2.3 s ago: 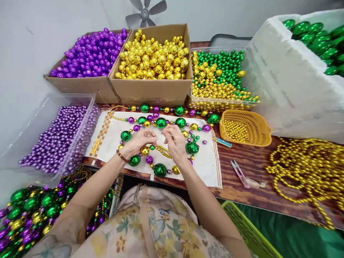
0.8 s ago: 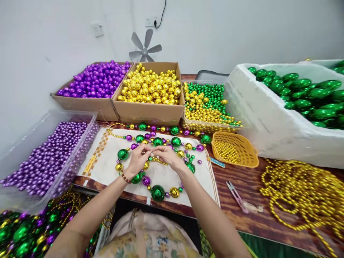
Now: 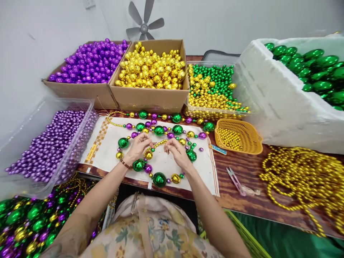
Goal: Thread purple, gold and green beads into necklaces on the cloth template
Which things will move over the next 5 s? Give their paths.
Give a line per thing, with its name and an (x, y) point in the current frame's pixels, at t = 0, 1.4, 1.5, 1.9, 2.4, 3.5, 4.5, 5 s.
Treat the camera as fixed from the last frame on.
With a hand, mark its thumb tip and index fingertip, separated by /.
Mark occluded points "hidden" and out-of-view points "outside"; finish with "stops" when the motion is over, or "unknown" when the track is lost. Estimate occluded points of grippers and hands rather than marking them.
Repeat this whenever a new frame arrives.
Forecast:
pink thread snips: (236, 182) (236, 182) (236, 182) (236, 182) (236, 182) (236, 182) (184, 155) (163, 143)
left hand: (155, 140)/(150, 141) (149, 144)/(144, 143) (148, 145)/(144, 143) (146, 142)/(144, 144) (146, 142)/(144, 144) (150, 145)/(147, 146) (141, 129)/(139, 135) (140, 129)/(138, 134)
right hand: (167, 145)/(167, 148) (153, 148)/(153, 151) (151, 138)/(148, 141) (150, 142)/(146, 145) (163, 134)/(161, 136) (143, 133)/(144, 133) unknown

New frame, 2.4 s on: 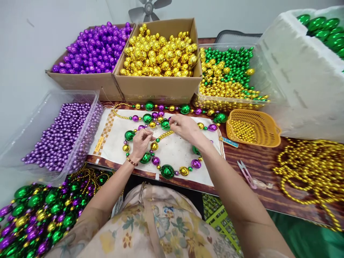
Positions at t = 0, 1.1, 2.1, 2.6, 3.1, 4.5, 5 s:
pink thread snips: (247, 174) (247, 174) (192, 147) (170, 135) (160, 132) (252, 180) (252, 180)
left hand: (152, 134)/(151, 136) (157, 136)/(154, 138) (147, 121)/(145, 127) (146, 120)/(144, 125) (146, 121)/(144, 125) (98, 158)/(100, 158) (97, 164)/(99, 164)
right hand: (170, 126)/(168, 128) (150, 125)/(151, 125) unknown

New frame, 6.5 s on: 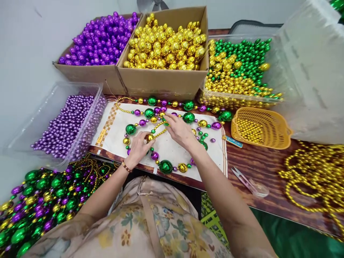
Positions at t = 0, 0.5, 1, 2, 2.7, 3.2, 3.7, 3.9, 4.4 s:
blue lighter: (233, 141) (233, 141) (223, 134) (168, 137) (165, 137) stops
left hand: (154, 140)/(152, 135) (151, 134)/(155, 131) (155, 130)/(159, 129) (151, 129)/(160, 131) (151, 130)/(159, 132) (152, 130)/(159, 133) (152, 131)/(159, 133) (153, 131)/(159, 133) (154, 131)/(161, 135)
right hand: (168, 127)/(164, 120) (164, 145)/(160, 147) (217, 139)/(212, 139) (173, 133)/(171, 144) (168, 126)/(167, 140) (168, 127)/(167, 140) (167, 127)/(168, 139) (167, 127)/(171, 140) (169, 126)/(173, 139)

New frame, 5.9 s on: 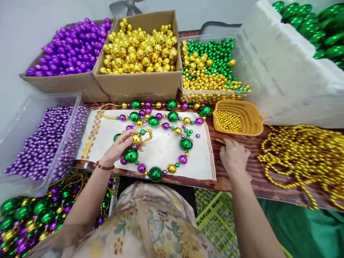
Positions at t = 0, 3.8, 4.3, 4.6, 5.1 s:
purple, gold and green bead necklace: (152, 152) (185, 186) (171, 183) (165, 179) (160, 167)
large green oval bead: hidden (153, 150) (143, 150) (140, 150) (137, 149)
purple oval bead: hidden (133, 146) (125, 145) (125, 146) (121, 147)
gold oval bead: hidden (117, 144) (110, 143) (111, 143) (108, 145)
left hand: (133, 138)/(139, 134) (98, 187)/(89, 175) (87, 185)/(83, 173) (85, 183)/(87, 166) (94, 161)/(93, 151)

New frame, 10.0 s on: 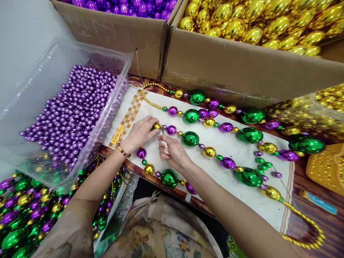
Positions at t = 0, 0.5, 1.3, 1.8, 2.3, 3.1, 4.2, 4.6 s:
purple, gold and green bead necklace: (210, 171) (211, 170) (216, 173) (219, 176) (230, 189) stops
pink thread snips: (164, 140) (164, 140) (166, 137) (178, 151) (187, 157) (189, 159) stops
large green oval bead: (190, 139) (190, 139) (190, 139) (190, 139) (190, 139) (198, 137) (209, 135) (178, 148)
purple oval bead: (171, 130) (171, 130) (171, 130) (171, 130) (171, 130) (184, 131) (183, 138) (185, 134)
left hand: (159, 128)/(159, 125) (159, 130)/(160, 127) (160, 130)/(161, 127) (161, 130)/(160, 126) (144, 118)/(145, 110) (183, 141)/(188, 129) (190, 136)/(191, 136) (184, 156)/(181, 140)
right hand: (159, 131)/(160, 138) (159, 132)/(163, 139) (161, 132)/(166, 138) (182, 154)/(182, 154) (195, 164)/(191, 159) (195, 140)/(200, 129) (210, 142)/(209, 126) (195, 149)/(196, 136)

